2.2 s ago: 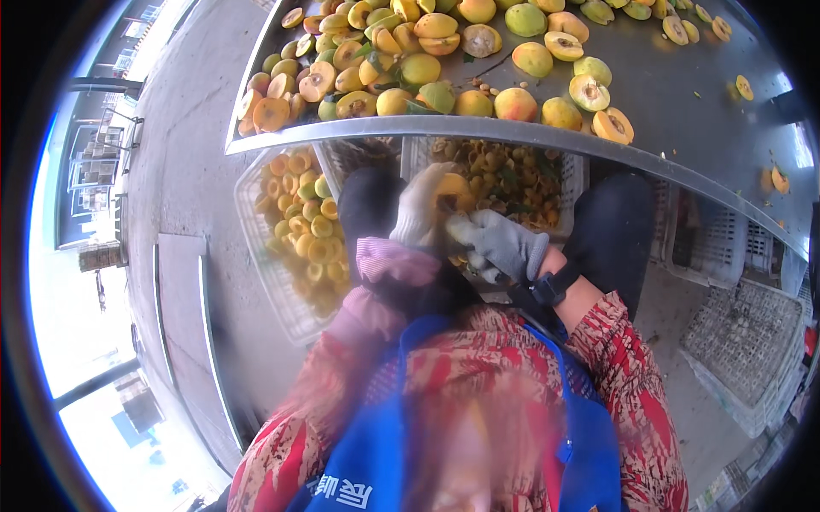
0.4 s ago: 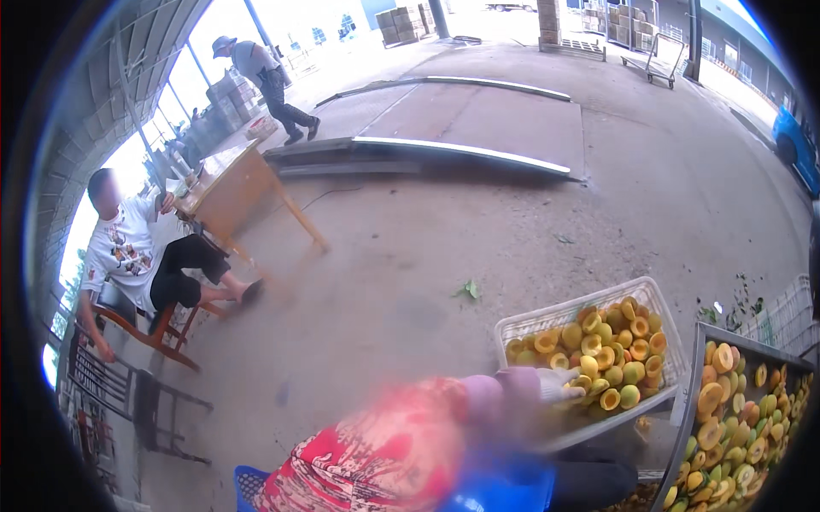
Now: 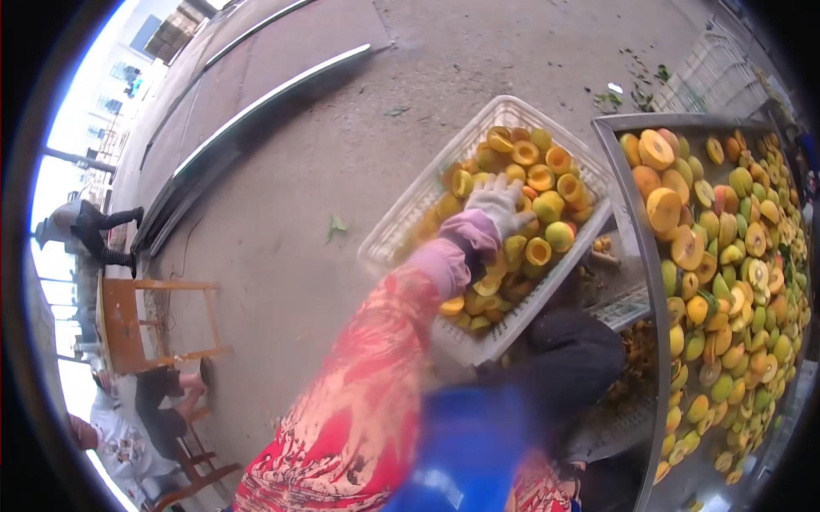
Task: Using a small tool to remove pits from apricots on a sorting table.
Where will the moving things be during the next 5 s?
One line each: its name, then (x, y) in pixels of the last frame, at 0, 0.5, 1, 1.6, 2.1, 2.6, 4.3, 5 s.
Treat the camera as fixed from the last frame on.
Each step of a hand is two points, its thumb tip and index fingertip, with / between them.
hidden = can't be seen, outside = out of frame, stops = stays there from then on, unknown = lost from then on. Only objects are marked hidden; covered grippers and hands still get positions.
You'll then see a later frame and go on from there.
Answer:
small metal loop pitting tool: hidden hidden hidden hidden (616, 446) (621, 432) (600, 419) (599, 436)
yellow apricot half: (705, 432) (705, 432) (705, 432) (705, 427) (651, 433) (620, 417) (619, 411) (611, 430)
left hand: (532, 220)/(520, 193) (490, 310)/(497, 293) (593, 314)/(581, 303) (686, 423)/(696, 408) (672, 406)/(665, 409) (632, 400)/(626, 408) (640, 381)/(630, 385) (627, 415)/(616, 416)
right hand: (569, 418)/(579, 410) (577, 427)/(583, 423) (563, 416)/(578, 411) (574, 412)/(569, 405) (607, 446)/(605, 442) (618, 433)/(636, 428) (602, 421)/(588, 414) (598, 442)/(583, 444)

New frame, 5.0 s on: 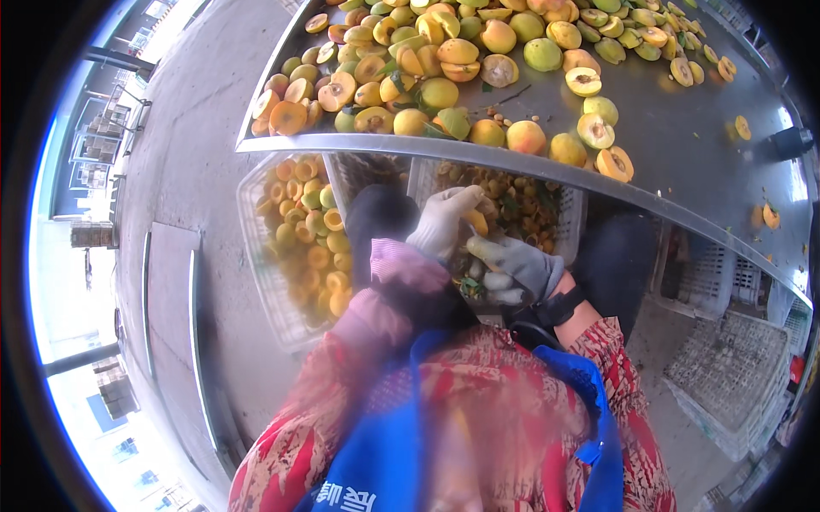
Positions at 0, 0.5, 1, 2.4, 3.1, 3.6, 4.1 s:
small metal loop pitting tool: (469, 238) (509, 227) (466, 220) (468, 209) (463, 215) (462, 224) (469, 224)
yellow apricot half: (475, 220) (450, 192) hidden hidden hidden hidden hidden
orange-yellow apricot half: (459, 51) (459, 51) (458, 52) (447, 196) (454, 196) (460, 200) (471, 202)
left hand: (477, 193)/(482, 205) (425, 149)/(448, 158) (453, 61)/(438, 48) (433, 173)/(449, 170) (435, 166)/(450, 168) (448, 172)/(460, 177) (466, 174)/(476, 184)
right hand: (475, 243)/(470, 260) (508, 217)/(491, 247) (466, 254)/(468, 247) (459, 228)/(470, 229) (452, 226)/(459, 220) (463, 224)/(460, 249) (470, 233)/(476, 248)

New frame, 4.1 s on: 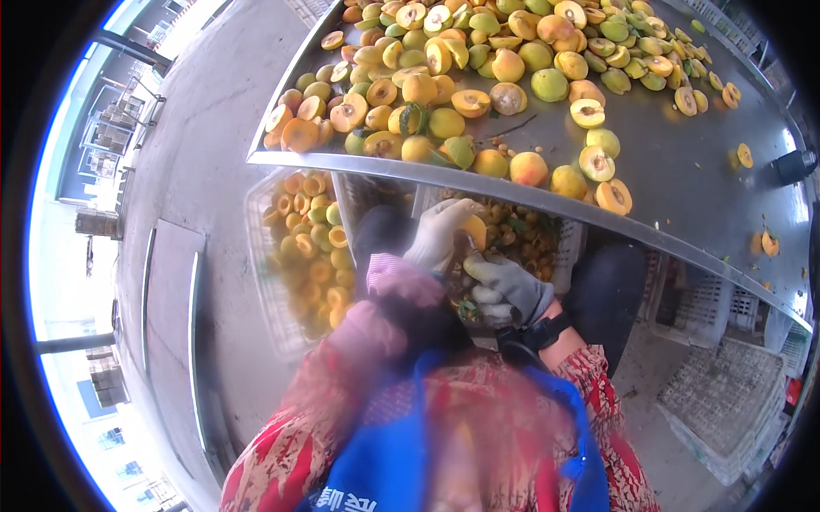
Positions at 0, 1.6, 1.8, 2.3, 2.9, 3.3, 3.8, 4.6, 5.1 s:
small metal loop pitting tool: (469, 252) hidden hidden (486, 215) (462, 242) (458, 240) (463, 247) (475, 271) (493, 233)
orange-yellow apricot half: (470, 102) hidden (487, 171) (464, 222) (453, 227) (453, 227) (461, 227) (469, 231) (363, 204)
left hand: (469, 204)/(478, 214) (480, 120)/(474, 110) (482, 190)/(492, 175) (444, 213)/(462, 209) (436, 205)/(456, 204) (433, 205)/(450, 202) (450, 199)/(462, 202) (465, 192)/(484, 210) (331, 180)/(349, 175)
right hand: (470, 261)/(475, 276) (487, 266)/(485, 247) (495, 252)/(503, 219) (481, 236)/(481, 219) (462, 254)/(463, 260) (459, 250)/(454, 258) (460, 264)/(458, 267) (478, 253)/(470, 290) (499, 242)/(478, 262)

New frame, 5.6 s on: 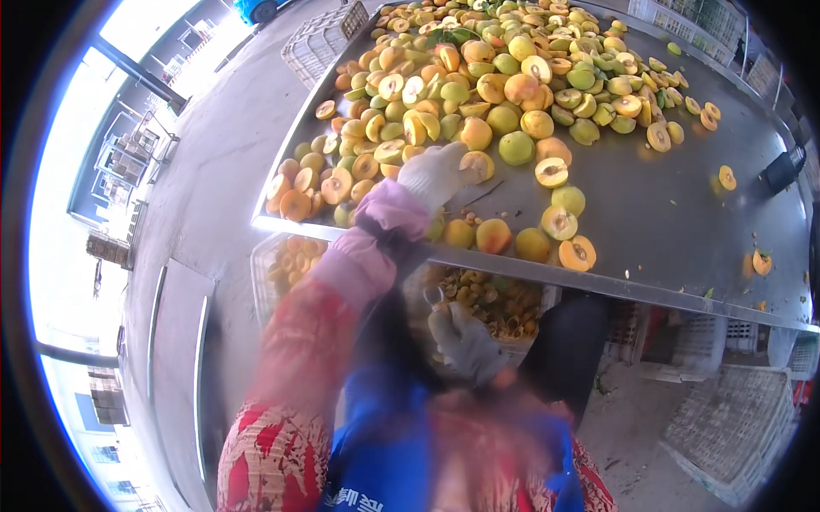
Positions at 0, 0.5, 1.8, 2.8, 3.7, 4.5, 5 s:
small metal loop pitting tool: (437, 302) (405, 356) (496, 292) (439, 305) (441, 318) (455, 326) (474, 294)
brownish blemished apricot half: (475, 166) (468, 284) hidden hidden hidden hidden hidden
orange apricot half: (475, 133) (475, 133) (463, 311) (430, 292) (436, 296) (445, 288) hidden
left hand: (473, 173)/(464, 158) (453, 305)/(483, 270) (451, 315)/(482, 269) (418, 268)/(430, 264) (419, 264)/(433, 268) (433, 251)/(456, 263) (361, 230)/(351, 215)
right hand: (433, 326)/(438, 320) (408, 374)/(416, 365) (477, 299)/(467, 288) (431, 319)/(439, 317) (429, 324)/(431, 327) (471, 310)/(452, 346) (466, 301)/(480, 286)

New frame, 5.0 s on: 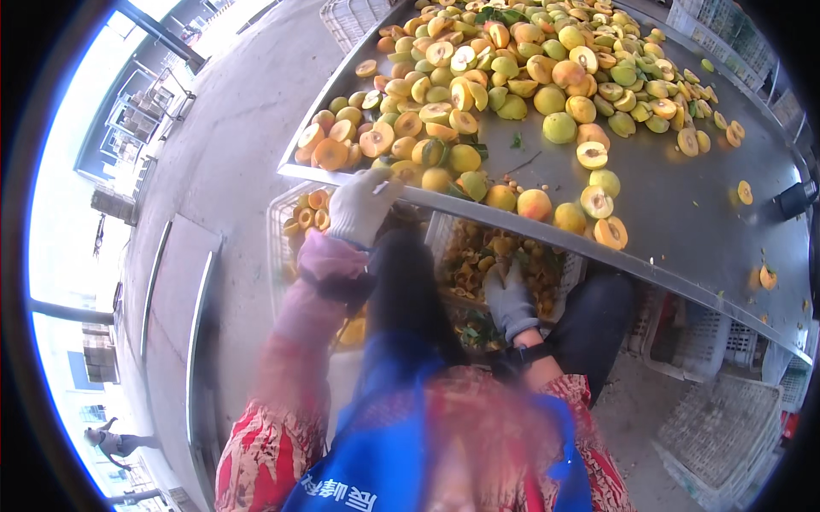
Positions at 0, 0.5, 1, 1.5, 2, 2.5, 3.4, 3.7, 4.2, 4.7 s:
small metal loop pitting tool: (501, 266) (494, 278) (487, 289) (478, 270) (483, 271) (497, 261) (468, 274) (467, 280) (468, 294) (480, 292)
red-blushed apricot half: (534, 205) (534, 205) (550, 206) (461, 244) (470, 260) (458, 251) (462, 262) (463, 262) (471, 273) (479, 267)
left hand: (398, 187)/(388, 173) (483, 146)/(480, 126) (544, 208)/(545, 199) (441, 212)/(467, 222) (467, 239)/(476, 239) (462, 243)/(467, 233) (447, 231)/(458, 232) (452, 235)/(461, 238) (472, 250)/(476, 256) (473, 225)/(491, 240)
right hand: (493, 272)/(507, 260) (492, 320)/(501, 306) (487, 299)/(491, 298) (474, 285)/(476, 285) (475, 278)/(472, 271) (486, 278)/(491, 276) (460, 283)/(468, 287) (459, 285)/(458, 291) (463, 308)/(469, 320) (487, 294)/(481, 319)

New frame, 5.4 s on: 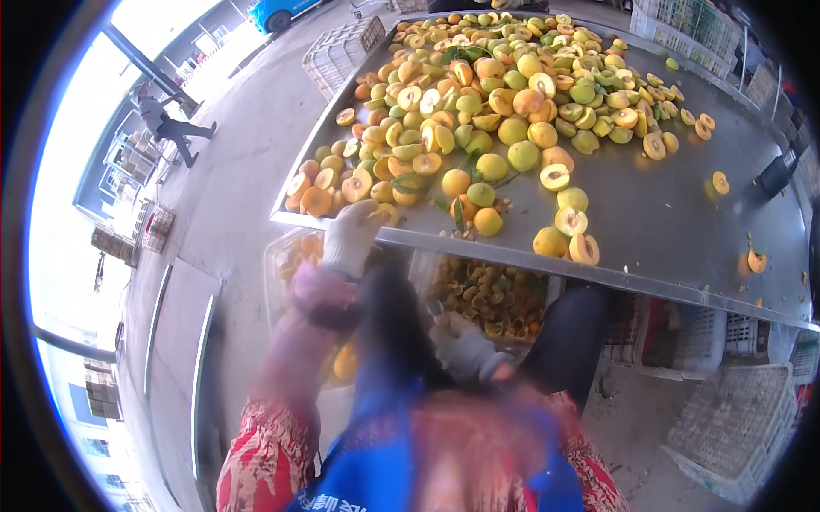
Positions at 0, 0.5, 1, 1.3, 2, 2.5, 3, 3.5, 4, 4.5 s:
small metal loop pitting tool: (436, 311) (445, 301) (475, 274) (462, 279) (430, 310) (450, 295) (449, 295) (448, 306) (453, 316) (453, 312)
orange apricot half: hidden (454, 171) (436, 251) (438, 277) (443, 284) (443, 286) (445, 285) (445, 290) (453, 295) (458, 293)
left hand: (378, 221)/(373, 210) (453, 189)/(464, 167) (417, 241)/(440, 232) (422, 261)/(446, 254) (437, 266)/(454, 270) (427, 261)/(449, 259) (427, 260)/(441, 256) (437, 261)/(451, 267) (455, 275)/(459, 281) (454, 261)/(467, 275)
right hand: (438, 331)/(438, 332) (441, 322)/(439, 325) (459, 296)/(461, 290) (452, 300)/(459, 293) (439, 309)/(438, 296) (444, 310)/(453, 311) (441, 309)/(453, 308) (442, 318)/(447, 317) (448, 330)/(448, 338) (458, 323)/(453, 336)

